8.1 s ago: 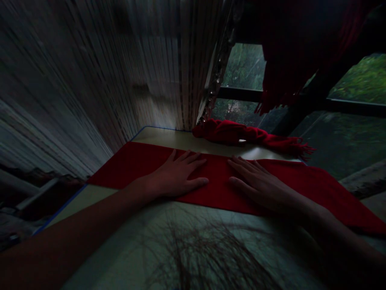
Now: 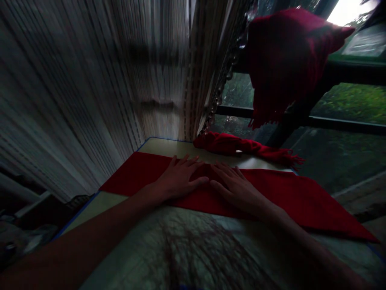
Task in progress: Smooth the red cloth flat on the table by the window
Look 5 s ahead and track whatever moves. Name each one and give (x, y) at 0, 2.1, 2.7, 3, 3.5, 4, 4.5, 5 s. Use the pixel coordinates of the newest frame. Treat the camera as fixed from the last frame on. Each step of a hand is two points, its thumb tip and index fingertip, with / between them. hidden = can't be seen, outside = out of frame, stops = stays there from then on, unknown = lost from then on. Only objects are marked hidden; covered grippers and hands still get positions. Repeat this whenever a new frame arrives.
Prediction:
long flat folded red cloth: (211, 192) (201, 188) (211, 190) stops
left hand: (209, 181)/(205, 163) (140, 164)/(139, 155) (200, 173)/(195, 159) (201, 175)/(196, 158) unknown
right hand: (210, 184)/(210, 167) (207, 189)/(209, 170) (219, 182)/(221, 166) stops

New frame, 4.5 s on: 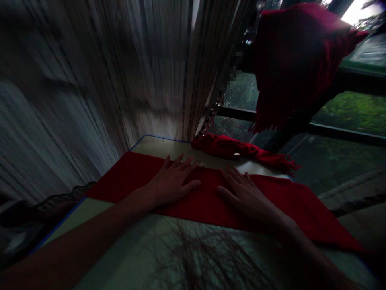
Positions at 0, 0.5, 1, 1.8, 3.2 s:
right hand: (217, 188)/(219, 170) (217, 188)/(217, 171) (213, 189)/(212, 171) (214, 188)/(212, 171) (208, 190)/(208, 171)

